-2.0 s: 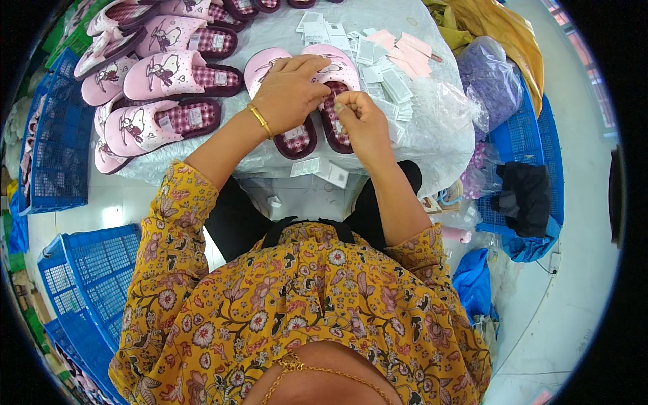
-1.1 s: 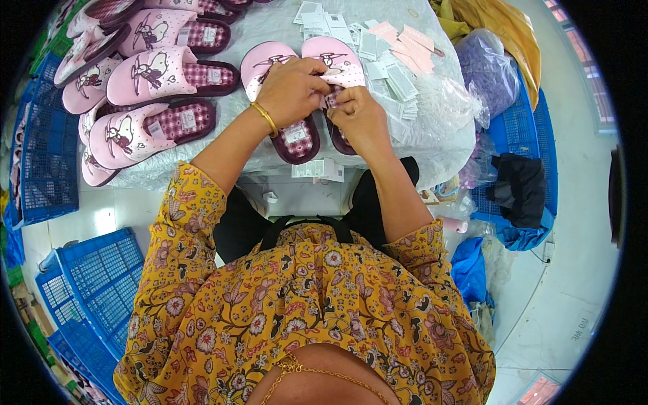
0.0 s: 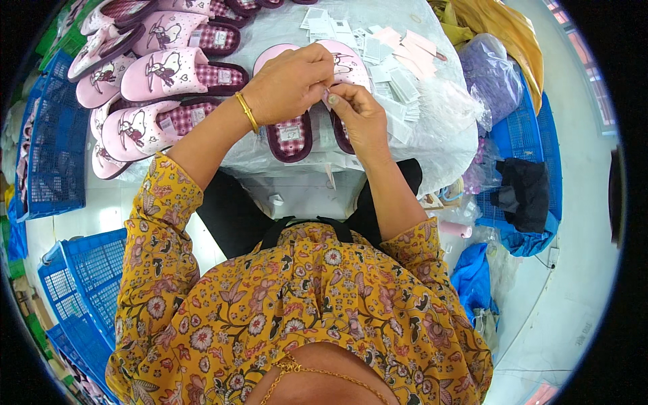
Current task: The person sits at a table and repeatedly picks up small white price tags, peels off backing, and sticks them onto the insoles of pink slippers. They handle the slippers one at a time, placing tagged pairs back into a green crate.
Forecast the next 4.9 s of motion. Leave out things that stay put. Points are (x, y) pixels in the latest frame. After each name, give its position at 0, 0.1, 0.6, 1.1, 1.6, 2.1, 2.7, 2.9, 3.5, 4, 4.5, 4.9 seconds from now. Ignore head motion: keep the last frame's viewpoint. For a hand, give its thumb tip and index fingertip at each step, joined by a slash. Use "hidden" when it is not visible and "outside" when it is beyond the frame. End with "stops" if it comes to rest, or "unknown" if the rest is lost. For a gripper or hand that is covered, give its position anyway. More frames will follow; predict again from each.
bunch of pink and white tags on a string: (330, 175) (328, 176) (307, 162) (307, 162) (307, 162) (307, 162) (307, 162) (307, 162) (307, 162) (307, 162) (307, 162) (329, 170)
left hand: (319, 87)/(322, 82) (311, 84)/(315, 78) (293, 103)/(300, 93) (295, 106)/(301, 86) (294, 106)/(301, 87) (294, 106)/(301, 87) (295, 106)/(301, 88) (295, 105)/(302, 89) (295, 92)/(304, 88) (296, 93)/(306, 88) (297, 80)/(295, 76) (296, 80)/(292, 76)
right hand: (330, 98)/(329, 92) (335, 92)/(335, 89) (309, 113)/(315, 100) (316, 106)/(319, 92) (316, 108)/(319, 93) (315, 109)/(319, 93) (316, 109)/(319, 93) (315, 106)/(318, 93) (315, 101)/(321, 89) (314, 104)/(321, 84) (327, 133)/(338, 110) (328, 170)/(340, 152)

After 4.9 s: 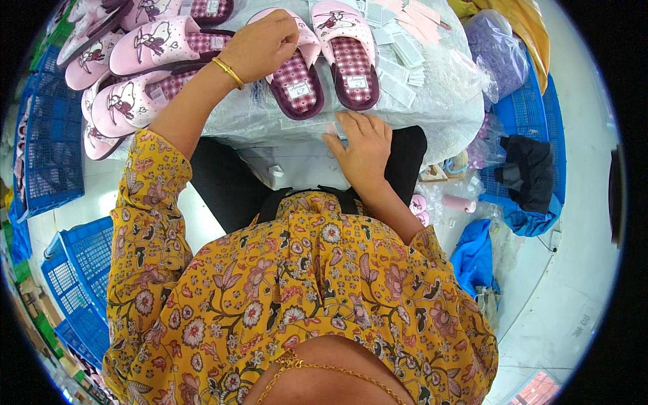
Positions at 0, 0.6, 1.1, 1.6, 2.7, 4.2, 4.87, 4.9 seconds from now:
bunch of pink and white tags on a string: (331, 132) (347, 85) (349, 101) (345, 108) (332, 90) (337, 103) stops
left hand: (294, 42)/(289, 38) (299, 36)/(293, 34) (322, 36)/(320, 40) (323, 53)/(320, 53) (335, 60)/(336, 58) (333, 67)/(332, 60) (337, 70)/(333, 64) (338, 70)/(333, 64)
right hand: (330, 135)/(342, 116) (349, 84)/(351, 61) (350, 95)/(358, 73) (347, 92)/(347, 76) (354, 66)/(361, 61) (346, 71)/(352, 60) stops

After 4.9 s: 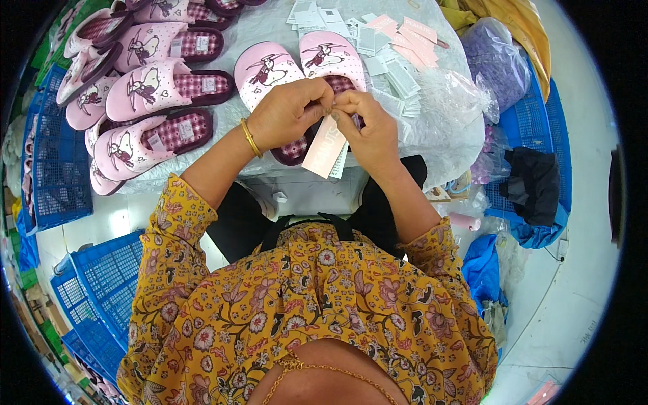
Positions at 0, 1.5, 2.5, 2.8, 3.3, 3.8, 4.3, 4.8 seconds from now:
pink slipper with plaid insole: (272, 98) (306, 80) hidden hidden hidden hidden hidden hidden
pink slipper with plaid insole: (335, 81) (340, 59) hidden hidden hidden hidden hidden hidden
pink slipper with plaid insole: outside outside outside (272, 7) (257, 109) stops
pink slipper with plaid insole: outside outside outside outside (306, 91) (311, 94) stops
bunch of pink and white tags on a string: (326, 148) (395, 140) hidden hidden hidden hidden hidden hidden
left hand: (328, 110)/(322, 104) (242, 112)/(233, 97) (255, 120)/(246, 104) (257, 116)/(239, 94) (240, 102)/(232, 86) (235, 105)/(228, 89) (233, 107)/(229, 91) (230, 109)/(225, 93)
right hand: (337, 114)/(343, 101) (357, 48)/(352, 35) outside outside (278, 96)/(285, 81) (339, 44)/(349, 26) (329, 43)/(341, 25) (416, 31)/(418, 25)

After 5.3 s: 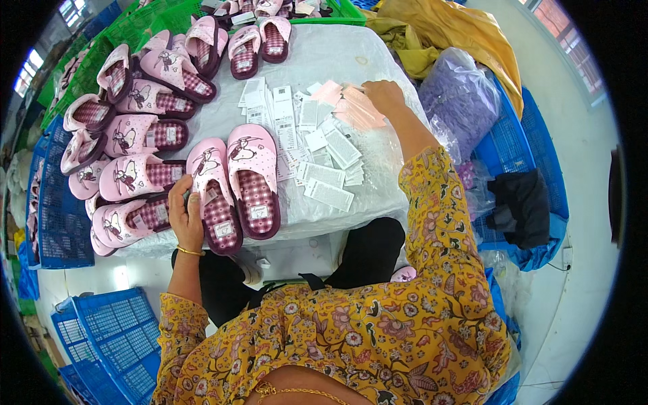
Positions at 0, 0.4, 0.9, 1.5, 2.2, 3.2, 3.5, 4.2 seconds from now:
pink paper tag: hidden hidden (347, 110) (330, 141) (329, 152) (398, 163) (390, 163) (390, 139)
thin tag string: hidden hidden hidden hidden hidden hidden (385, 209) (401, 234)
left hand: (193, 194)/(190, 180) (193, 193)/(189, 179) (185, 194)/(179, 182) (303, 135)/(304, 133) (302, 170)/(299, 165) (400, 161)/(400, 159) (391, 162)/(386, 158) (390, 138)/(393, 135)
right hand: (369, 92)/(367, 91) (357, 96)/(364, 92) (353, 115)/(358, 112) (347, 140)/(353, 138) (351, 156)/(354, 136) (372, 214)/(378, 209) (380, 218)/(384, 217) (405, 246)/(403, 244)

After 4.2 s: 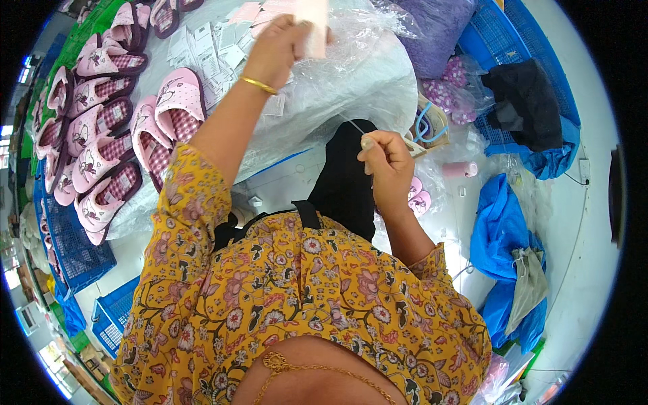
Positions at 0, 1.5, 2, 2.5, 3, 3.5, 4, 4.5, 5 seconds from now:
pink paper tag: (311, 26) (299, 144) (301, 137) (311, 143) (308, 158) (307, 157) (307, 156) (306, 155) (296, 145)
long white barcode label: hidden hidden hidden hidden hidden (195, 48) (200, 51) (205, 54) (211, 58)
thin tag string: (356, 129) (327, 181) (325, 176) (329, 175) (330, 187) (309, 163) (312, 165) hidden hidden
left hand: (307, 25)/(316, 22) (293, 144)/(295, 143) (293, 141)/(295, 136) (302, 155)/(306, 146) (307, 158)/(308, 160) (299, 151)/(293, 150) (221, 43)/(198, 44) (206, 37)/(198, 40) (207, 42)/(212, 44)
right hand: (365, 142)/(364, 140) (321, 154)/(320, 149) (312, 153)/(324, 127) (318, 148)/(320, 133) (309, 167)/(317, 157) (305, 158)/(308, 146) (307, 154)/(306, 142) (318, 150)/(316, 138) (308, 121)/(305, 115)

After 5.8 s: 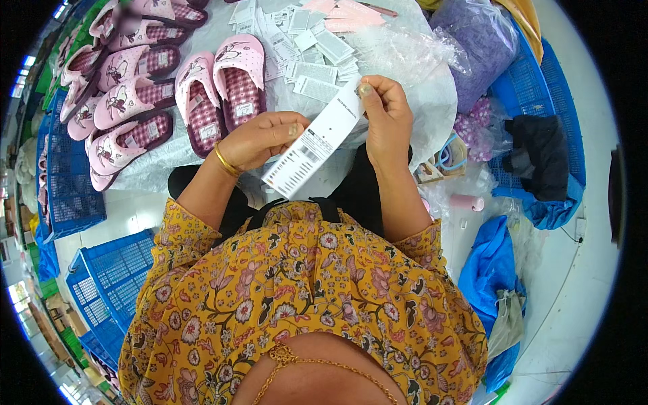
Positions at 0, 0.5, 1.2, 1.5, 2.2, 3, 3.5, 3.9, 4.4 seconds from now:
long white barcode label: (317, 138) (320, 130) (320, 151) (317, 149) (315, 151) (335, 142) (326, 156) (331, 157) (331, 146)
left hand: (300, 125)/(318, 131) (309, 140)/(311, 139) (319, 138)/(322, 131) (311, 118)/(320, 129) (320, 133)/(318, 134) (323, 141)/(321, 137) (323, 145)/(319, 147) (326, 142)/(322, 140) (311, 97)/(290, 88)
right hand: (363, 88)/(361, 84) (363, 117)/(367, 111) (339, 138)/(341, 130) (342, 132)/(344, 126) (342, 133)/(344, 125) (338, 142)/(339, 133) (330, 159)/(333, 151) (338, 151)/(336, 143) (339, 150)/(338, 135)

